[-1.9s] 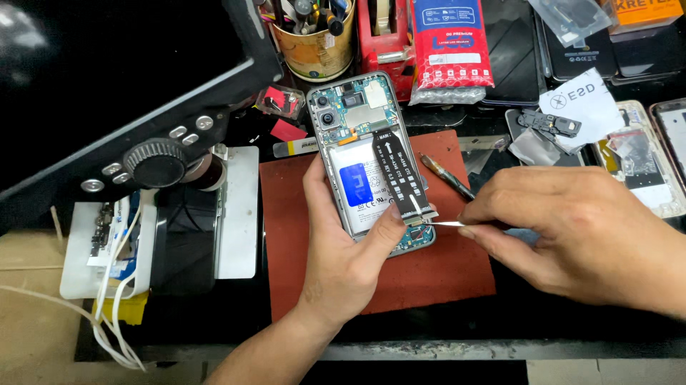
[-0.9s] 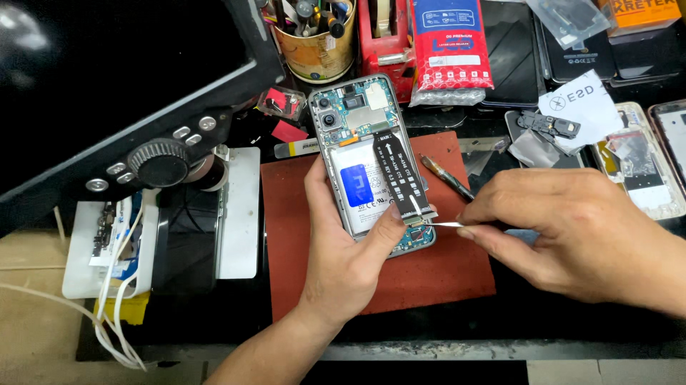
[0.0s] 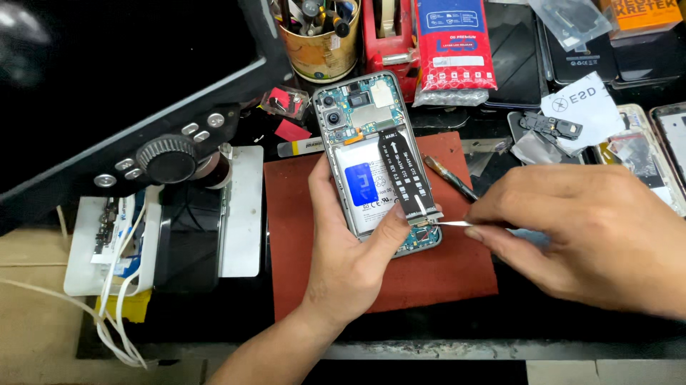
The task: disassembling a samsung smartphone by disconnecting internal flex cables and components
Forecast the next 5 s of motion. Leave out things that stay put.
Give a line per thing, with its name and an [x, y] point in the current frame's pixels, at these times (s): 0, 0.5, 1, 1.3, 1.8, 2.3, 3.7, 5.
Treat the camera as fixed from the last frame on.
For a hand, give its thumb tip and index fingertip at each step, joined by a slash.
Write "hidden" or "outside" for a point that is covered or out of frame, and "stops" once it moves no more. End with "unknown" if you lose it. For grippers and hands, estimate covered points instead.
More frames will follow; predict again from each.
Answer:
left hand: [405, 209]/[353, 146] [407, 208]/[354, 148] [405, 210]/[346, 146] [406, 210]/[345, 146] [404, 208]/[352, 148] [405, 209]/[355, 152] [405, 213]/[339, 149] [408, 213]/[349, 147]

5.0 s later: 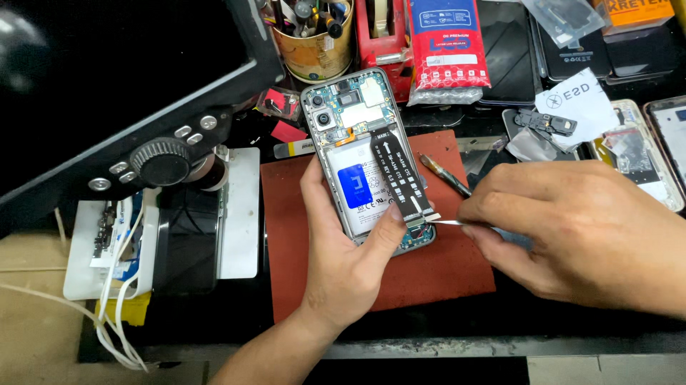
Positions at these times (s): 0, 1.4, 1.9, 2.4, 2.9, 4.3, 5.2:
metal tweezers: [461, 222] [461, 228] [461, 228] [461, 227] [456, 226] [473, 225] [443, 222]
left hand: [399, 210]/[340, 146] [398, 210]/[344, 148] [400, 211]/[345, 148] [409, 213]/[360, 156] [408, 213]/[356, 154] [422, 222]/[370, 160] [395, 214]/[351, 151]
right hand: [468, 234]/[463, 219] [464, 240]/[462, 230] [464, 238]/[462, 231] [461, 239]/[461, 228] [460, 241]/[454, 229] [475, 238]/[476, 227] [459, 226]/[456, 211]

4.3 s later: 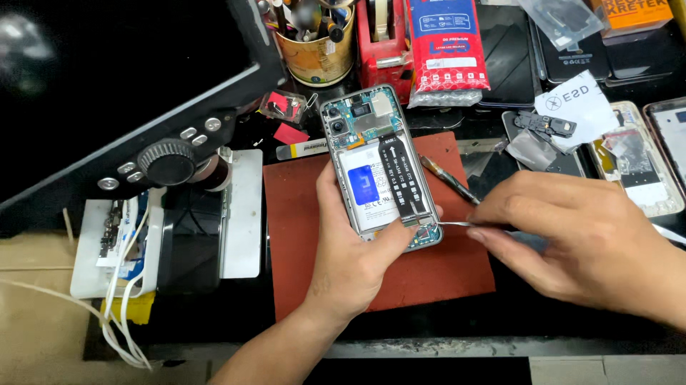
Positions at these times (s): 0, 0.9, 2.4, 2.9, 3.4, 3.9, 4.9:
opened Samsung smartphone: [381, 170] [379, 172] [379, 173] [381, 171] [387, 171] [386, 169] [371, 160]
metal tweezers: [472, 225] [442, 221] [482, 205] [481, 187] [483, 179] [483, 179] [444, 214]
left hand: [421, 221]/[370, 161] [395, 213]/[351, 152] [396, 213]/[351, 154] [402, 204]/[357, 150] [403, 203]/[361, 150] [421, 214]/[364, 151] [406, 202]/[343, 143]
right hand: [474, 237]/[474, 226] [457, 226]/[455, 211] [469, 217]/[472, 194] [432, 218]/[438, 203] [436, 212]/[440, 204] [431, 210]/[439, 206] [472, 209]/[456, 205]

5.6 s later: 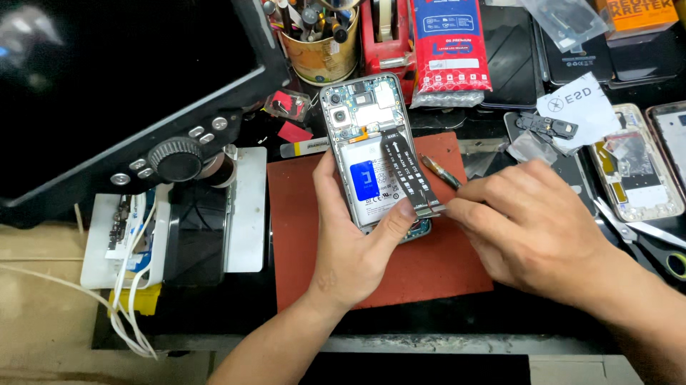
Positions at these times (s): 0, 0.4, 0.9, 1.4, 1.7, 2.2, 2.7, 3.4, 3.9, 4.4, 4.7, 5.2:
opened Samsung smartphone: [376, 159] [378, 157] [386, 158] [384, 156] [383, 156] [393, 157] [494, 240] [473, 258] [471, 251] [467, 259] [455, 247] [461, 248]
metal tweezers: [439, 212] [440, 213] [452, 208] [453, 210] [495, 209] [551, 171] [619, 125] [587, 176] [491, 241] [494, 199] [520, 320] [547, 219]
small teal circuit board: [418, 229] [424, 228] [429, 224] [428, 227] [422, 226] [447, 218] [554, 178] [466, 195] [460, 189] [453, 193] [446, 185] [452, 189]
left hand: [407, 203]/[348, 145] [416, 212]/[354, 143] [408, 223]/[359, 142] [405, 221]/[355, 141] [392, 218]/[350, 140] [381, 216]/[365, 153] [372, 211]/[489, 236] [473, 253]/[478, 210] [455, 244]/[468, 185] [444, 236]/[468, 190] [433, 226]/[461, 197] [461, 263]/[469, 204]
right hand: [463, 208]/[452, 205] [467, 211]/[455, 205] [479, 202]/[463, 197] [477, 208]/[464, 198] [472, 215]/[469, 201] [453, 219]/[438, 210] [541, 150]/[520, 179] [533, 185]/[525, 151] [471, 221]/[471, 195] [468, 215]/[474, 205] [494, 301]/[491, 289] [564, 229]/[536, 173]

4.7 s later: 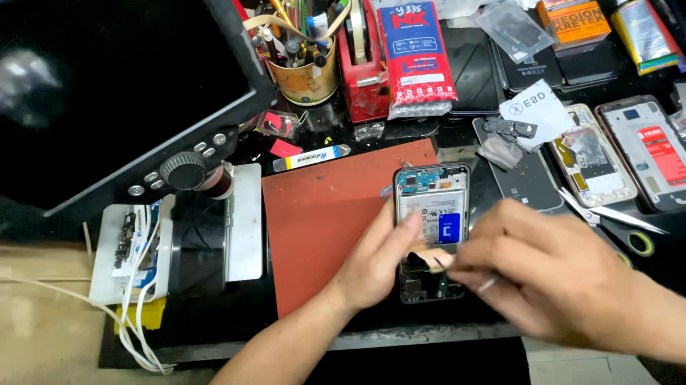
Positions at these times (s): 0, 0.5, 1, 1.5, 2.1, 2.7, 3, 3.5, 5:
opened Samsung smartphone: [431, 233] [435, 233] [428, 230] [417, 218] [417, 220] [417, 221] [421, 226] [424, 230] [360, 213]
metal tweezers: [485, 284] [500, 200] [465, 192] [449, 189] [447, 190] [442, 187] [442, 208] [425, 224] [587, 154]
small teal circuit board: [418, 180] [423, 182] [414, 174] [406, 169] [405, 171] [405, 170] [410, 173] [408, 175] [511, 153]
left hand: [409, 215]/[433, 191] [435, 245]/[439, 195] [428, 238]/[433, 190] [420, 228]/[422, 184] [418, 230]/[422, 188] [419, 230]/[421, 186] [422, 234]/[425, 190] [425, 238]/[426, 192] [350, 185]/[346, 186]
right hand: [462, 271]/[459, 262] [517, 208]/[486, 162] [483, 205]/[462, 181] [466, 200]/[463, 189] [458, 200]/[453, 184] [453, 194]/[451, 181] [435, 190]/[438, 170] [427, 192]/[422, 176] [534, 143]/[529, 155]

